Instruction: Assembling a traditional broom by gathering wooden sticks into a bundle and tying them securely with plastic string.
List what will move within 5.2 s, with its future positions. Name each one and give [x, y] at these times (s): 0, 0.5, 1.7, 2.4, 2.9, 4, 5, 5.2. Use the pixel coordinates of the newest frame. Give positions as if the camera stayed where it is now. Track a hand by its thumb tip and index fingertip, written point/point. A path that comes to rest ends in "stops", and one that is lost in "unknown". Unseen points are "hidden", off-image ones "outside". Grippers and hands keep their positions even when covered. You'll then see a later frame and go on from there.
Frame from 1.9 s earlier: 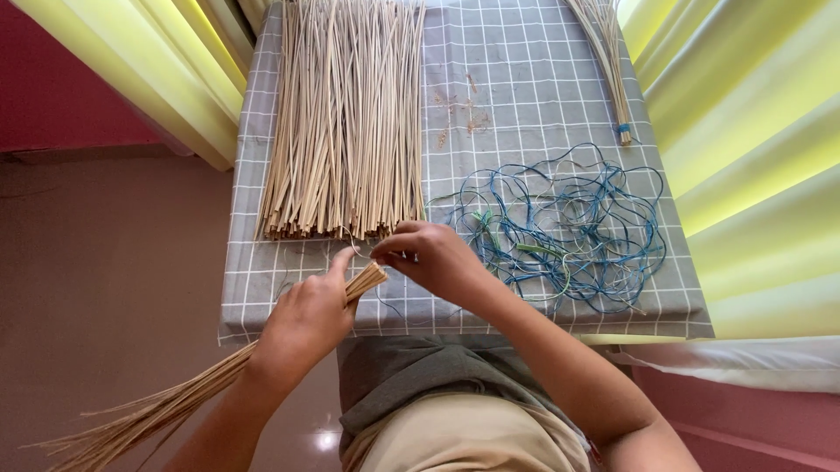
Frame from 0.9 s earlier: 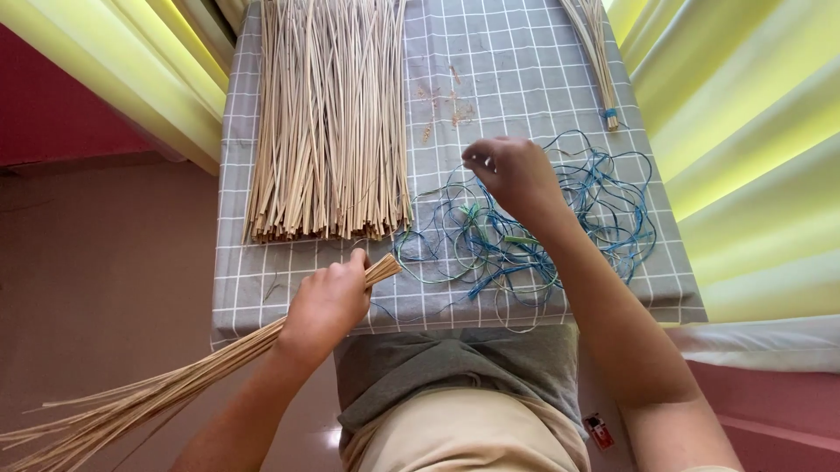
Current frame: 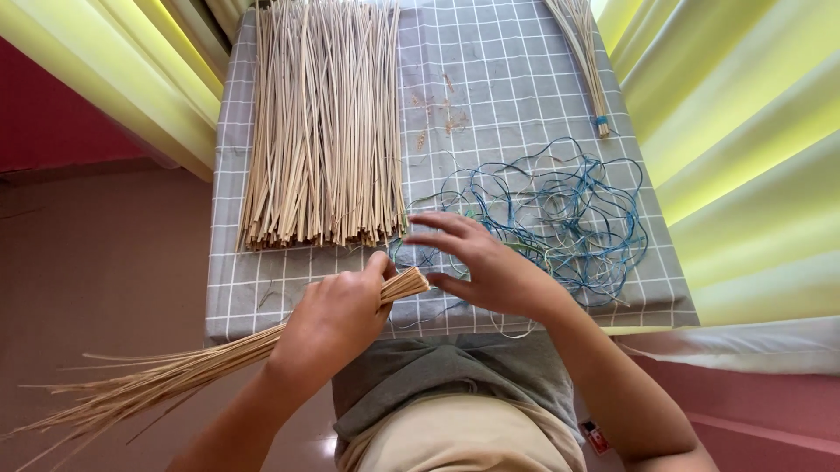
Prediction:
bundle of thin wooden sticks: [239, 354] [229, 346] [209, 341] [207, 347] [252, 312] [236, 325] [241, 332] [235, 332]
blue plastic string: hidden [468, 175] [556, 99] [581, 83] [457, 179] [468, 212] [433, 254] [443, 251]
left hand: [381, 300]/[381, 278] [390, 301]/[385, 282] [359, 278]/[342, 265] [356, 277]/[343, 268] [402, 246]/[394, 183] [369, 254]/[376, 241] [395, 266]/[392, 274] [395, 271]/[388, 278]
right hand: [431, 274]/[402, 235] [493, 145]/[480, 142] [616, 59]/[615, 51] [618, 48]/[608, 44] [482, 192]/[466, 179] [544, 194]/[538, 185] [439, 254]/[438, 246] [451, 248]/[451, 242]

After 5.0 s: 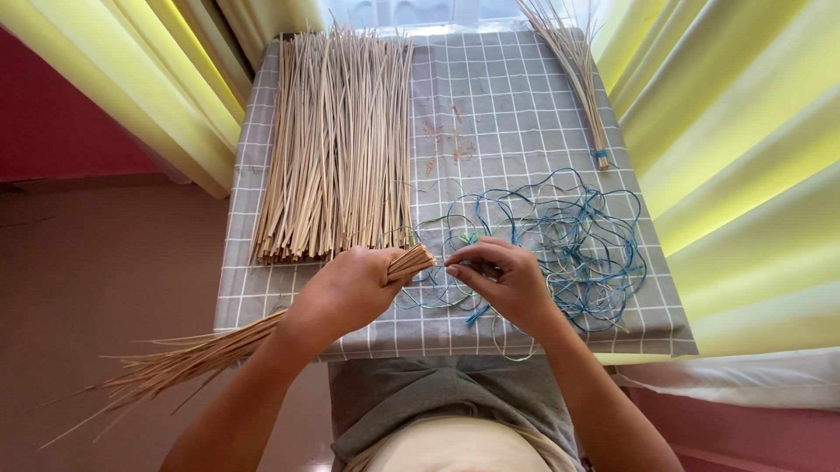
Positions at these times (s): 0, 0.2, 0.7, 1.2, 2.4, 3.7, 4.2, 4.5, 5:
bundle of thin wooden sticks: [256, 334] [250, 333] [219, 299] [226, 306] [252, 290] [261, 295] [244, 284] [259, 294] [245, 276]
blue plastic string: [444, 266] [454, 264] [446, 242] [438, 261] [467, 276] [476, 285] [456, 267] [478, 294] [450, 242]
left hand: [407, 277]/[403, 285] [406, 281]/[399, 288] [444, 309]/[404, 273] [446, 289]/[421, 286] [445, 282]/[434, 292] [460, 297]/[450, 302] [430, 268]/[424, 279] [455, 302]/[446, 309] [430, 251]/[423, 258]
right hand: [449, 267]/[449, 259] [462, 261]/[461, 256] [456, 256]/[456, 265] [448, 254]/[451, 259] [477, 260]/[470, 260] [470, 269]/[470, 265] [472, 276]/[460, 274] [478, 264]/[476, 256] [464, 289]/[464, 282]

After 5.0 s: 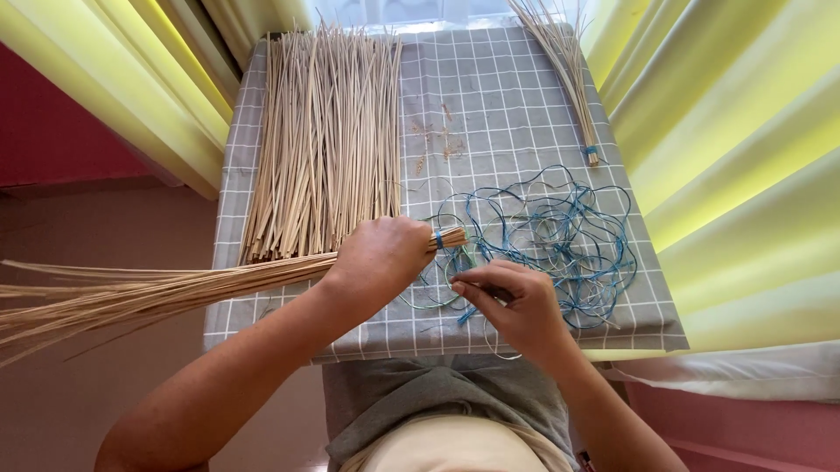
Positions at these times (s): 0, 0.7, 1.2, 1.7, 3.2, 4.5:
bundle of thin wooden sticks: [234, 281] [243, 293] [239, 286] [241, 293] [230, 290] [236, 298]
blue plastic string: [440, 241] [456, 270] [454, 270] [455, 273] [444, 269] [453, 270]
left hand: [420, 251]/[413, 259] [443, 289]/[428, 290] [430, 281]/[423, 287] [438, 294]/[423, 297] [418, 282]/[413, 287] [435, 288]/[422, 293]
right hand: [454, 288]/[453, 281] [463, 269]/[458, 262] [464, 253]/[464, 250] [454, 256]/[450, 255] [458, 254]/[446, 254] [454, 265]/[446, 259]

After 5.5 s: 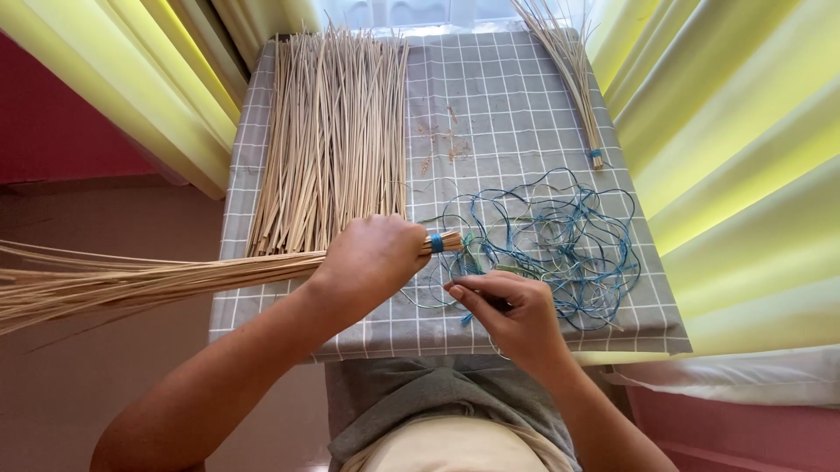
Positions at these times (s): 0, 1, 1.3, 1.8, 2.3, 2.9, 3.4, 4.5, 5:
bundle of thin wooden sticks: [230, 274] [240, 290] [243, 293] [238, 292] [242, 298] [249, 308] [236, 303] [250, 317] [249, 332]
blue plastic string: [437, 244] [458, 286] [462, 279] [455, 280] [454, 273] [468, 305] [442, 263] [446, 259] [458, 275]
left hand: [415, 255]/[407, 264] [432, 301]/[423, 303] [445, 300]/[427, 306] [426, 293]/[420, 297] [432, 290]/[420, 298] [447, 325]/[433, 319] [429, 280]/[408, 284] [436, 283]/[412, 306] [447, 301]/[420, 320]
right hand: [450, 292]/[449, 281] [470, 265]/[462, 263] [466, 271]/[455, 264] [466, 276]/[462, 280] [461, 282]/[454, 291] [470, 266]/[465, 266] [465, 323]/[464, 305] [463, 307]/[465, 298] [465, 312]/[469, 302]

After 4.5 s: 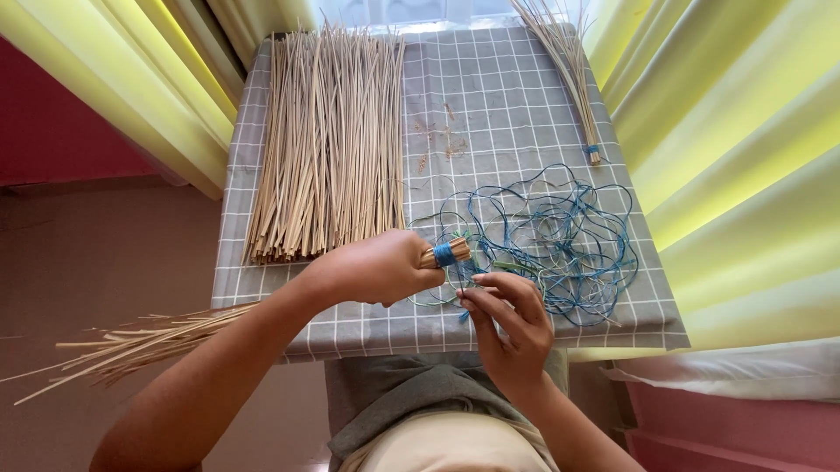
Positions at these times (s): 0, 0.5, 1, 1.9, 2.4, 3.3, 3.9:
bundle of thin wooden sticks: [247, 315] [247, 329] [247, 327] [252, 330] [269, 313] [264, 293] [258, 295]
blue plastic string: [444, 254] [455, 271] [455, 275] [458, 291] [464, 292] [463, 289] [464, 278]
left hand: [434, 279]/[409, 302] [445, 297]/[418, 316] [447, 299]/[415, 319] [459, 317]/[433, 322] [434, 279]/[428, 312] [455, 265]/[450, 273] [458, 261]/[457, 264]
right hand: [461, 302]/[463, 293] [463, 307]/[466, 298] [469, 305]/[473, 285] [464, 283]/[460, 278] [472, 285]/[470, 281] [474, 285]/[470, 281] [475, 270]/[474, 265]

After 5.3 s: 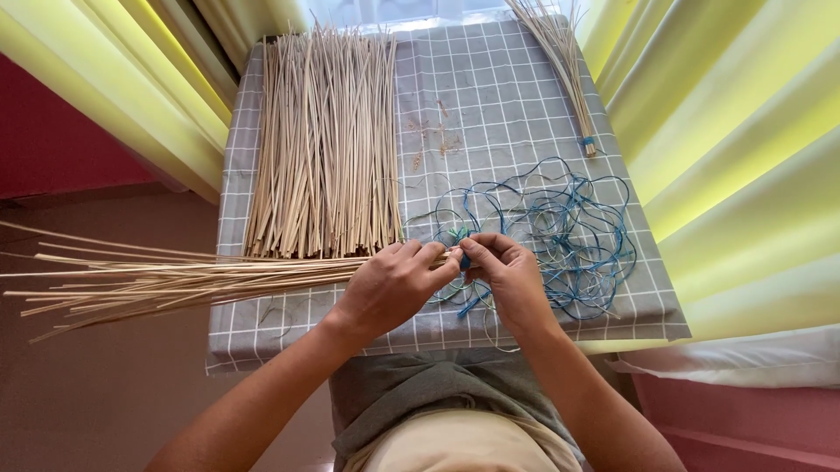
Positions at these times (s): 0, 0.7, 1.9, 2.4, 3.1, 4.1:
bundle of thin wooden sticks: [249, 278] [247, 279] [260, 300] [260, 308] [280, 318] [297, 327]
blue plastic string: [465, 261] [460, 260] [441, 232] [434, 232] [448, 247] [467, 290]
left hand: [437, 265]/[450, 260] [445, 266]/[452, 266] [417, 235]/[425, 231] [405, 240]/[421, 226] [436, 246]/[435, 236] [462, 269]/[456, 269]
right hand: [466, 243]/[464, 241] [465, 246]/[463, 245] [472, 263]/[467, 269] [463, 264]/[458, 270] [463, 265]/[459, 266] [479, 212]/[474, 214]

